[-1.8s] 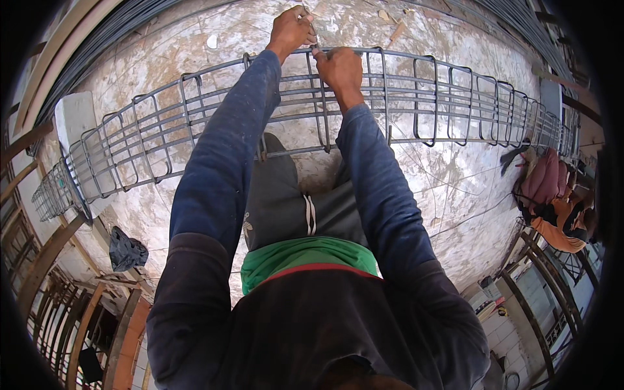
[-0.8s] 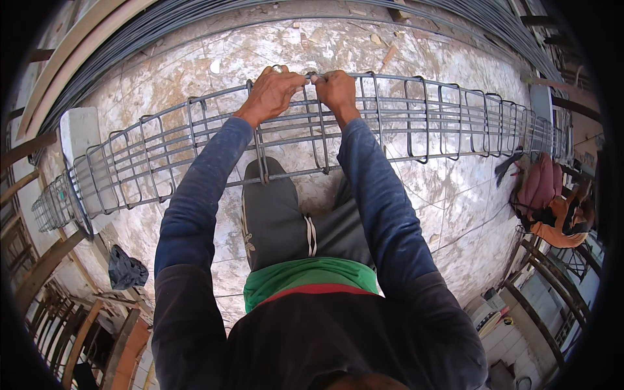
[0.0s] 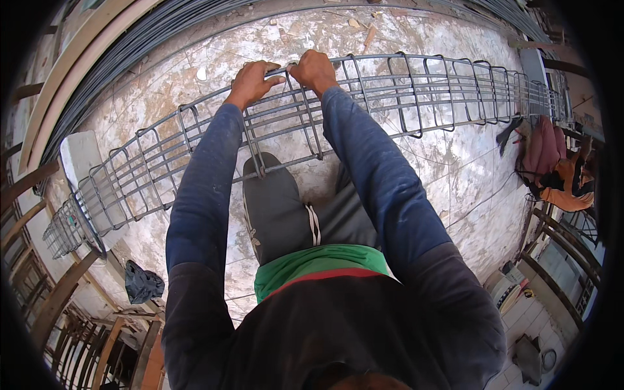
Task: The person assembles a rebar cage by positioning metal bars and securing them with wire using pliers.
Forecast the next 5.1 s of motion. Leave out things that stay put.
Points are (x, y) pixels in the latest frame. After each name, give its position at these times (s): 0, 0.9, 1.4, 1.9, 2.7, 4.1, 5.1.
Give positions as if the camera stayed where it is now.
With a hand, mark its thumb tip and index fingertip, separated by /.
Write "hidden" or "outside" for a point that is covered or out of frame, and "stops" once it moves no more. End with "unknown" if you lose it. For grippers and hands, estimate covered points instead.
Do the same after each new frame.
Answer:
long-handled steel pliers: hidden hidden (407, 221) hidden hidden hidden (391, 215)
thin tie wire: (286, 69) (285, 67) (283, 66) (287, 65) (297, 57) hidden (306, 194)
left hand: (282, 79)/(277, 67) (284, 58)/(286, 60) (280, 59)/(279, 59) (282, 65)/(279, 56) (298, 65)/(294, 60) (276, 54)/(267, 50) (310, 192)/(309, 183)
right hand: (291, 70)/(301, 68) (288, 72)/(299, 71) (280, 71)/(295, 70) (302, 69)/(305, 65) (286, 48)/(286, 45) (252, 50)/(250, 45) (378, 207)/(390, 210)

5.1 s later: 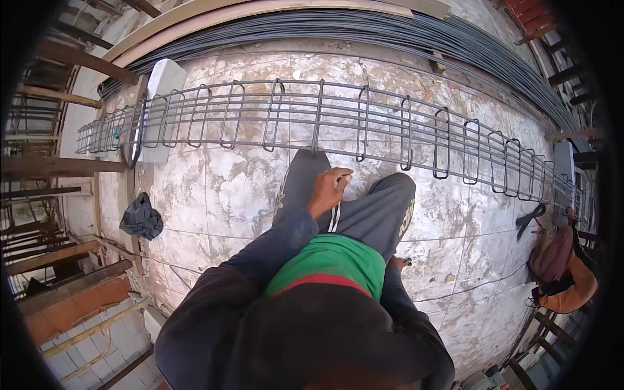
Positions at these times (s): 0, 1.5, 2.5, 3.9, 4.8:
long-handled steel pliers: (403, 262) (371, 210) (399, 57) (382, 62) (375, 79)
thin tie wire: (347, 176) (362, 128) (370, 82) hidden hidden
left hand: (351, 174)/(353, 169) (355, 139)/(352, 142) (373, 77)/(368, 80) (400, 78)/(397, 82) (379, 112)/(360, 109)
right hand: (392, 253)/(402, 261) (403, 198)/(385, 186) (411, 62)/(403, 52) (389, 44)/(388, 51) (367, 54)/(369, 58)

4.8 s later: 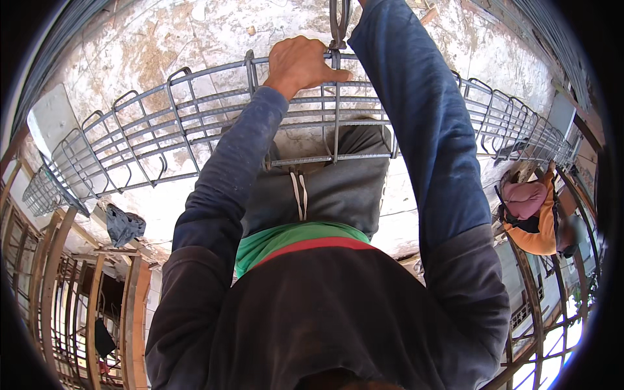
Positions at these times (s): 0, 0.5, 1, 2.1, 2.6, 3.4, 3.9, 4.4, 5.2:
long-handled steel pliers: (339, 15) (341, 16) (343, 18) (346, 16) (379, 9) (465, 199) (376, 181) (368, 179) (368, 179)
thin tie wire: hidden hidden hidden hidden (350, 5) outside (331, 197) (341, 232) (339, 223)
left hand: (348, 78)/(313, 65) (369, 2)/(351, 7) (378, 21)/(373, 22) (382, 25)/(369, 14) outside/(376, 0) (271, 25)/(283, 17) (333, 199)/(338, 191) (339, 231)/(337, 227) (340, 226)/(338, 222)
right hand: outside outside outside outside outside (514, 272)/(513, 243) (400, 184)/(405, 184) (353, 237)/(354, 238) (346, 226)/(346, 221)

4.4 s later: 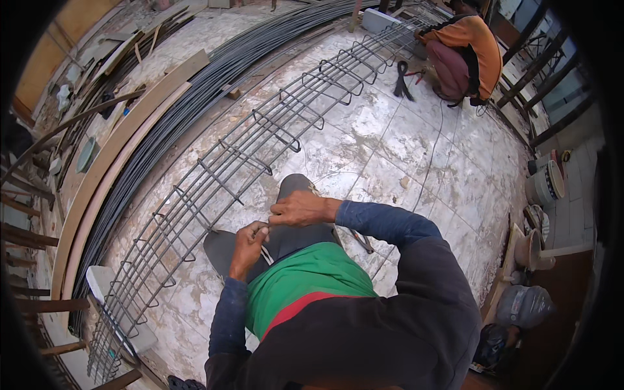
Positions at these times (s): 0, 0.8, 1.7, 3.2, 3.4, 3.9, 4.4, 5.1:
thin tie wire: (267, 226) (286, 236) (275, 243) (221, 144) (222, 144) (225, 139) (225, 138) (295, 181)
left hand: (267, 228)/(271, 231) (289, 238)/(286, 237) (275, 243)/(276, 245) (228, 143)/(224, 140) (229, 143)/(224, 142) (232, 137)/(228, 138) (232, 136)/(229, 137) (269, 171)/(256, 163)
right hand: (284, 223)/(278, 219) (310, 243)/(301, 236) (319, 236)/(304, 230) (267, 178)/(279, 175) (268, 177)/(280, 178) (268, 177)/(277, 179) (272, 172)/(276, 172) (293, 180)/(294, 180)

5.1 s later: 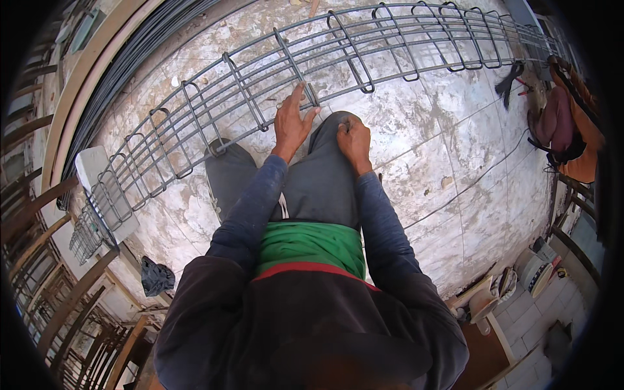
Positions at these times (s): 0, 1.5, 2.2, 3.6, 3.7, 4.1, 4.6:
thin tie wire: (345, 125) (323, 110) (324, 108) (320, 103) (322, 105) (318, 93) (318, 101)
left hand: (319, 106)/(305, 88) (273, 43)/(264, 31) (277, 30)/(276, 25) (318, 79)/(313, 77) (321, 77)/(317, 76) (321, 73)/(316, 72) (318, 90)/(317, 90)
right hand: (343, 124)/(344, 122) (323, 106)/(320, 106) (319, 107)/(320, 110) (324, 106)/(327, 104) (325, 108)/(329, 106) (318, 104)/(324, 105) (317, 104)/(320, 107)

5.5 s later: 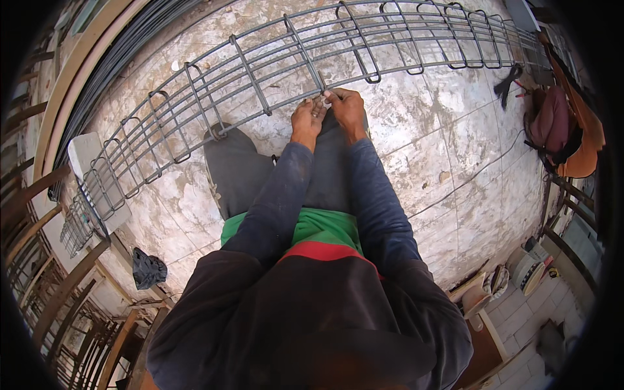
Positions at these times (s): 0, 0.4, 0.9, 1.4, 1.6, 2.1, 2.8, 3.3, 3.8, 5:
thin tie wire: (323, 98) (322, 97) (320, 99) (314, 89) (309, 87) (317, 90) (326, 96) (330, 92) (327, 81) (318, 92)
left hand: (307, 100)/(312, 96) (312, 85)/(314, 88) (312, 100)/(316, 103) (304, 80)/(295, 80) (299, 79)/(295, 80) (319, 86)/(316, 85) (323, 99)/(326, 87) (331, 97)/(331, 96) (329, 96)/(332, 86) (316, 90)/(322, 88)
right hand: (326, 92)/(329, 94) (324, 92)/(331, 97) (323, 94)/(330, 97) (321, 92)/(327, 94) (317, 92)/(322, 94) (325, 91)/(326, 94) (330, 98)/(336, 103) (334, 96)/(341, 98) (332, 80)/(336, 77) (320, 98)/(319, 97)

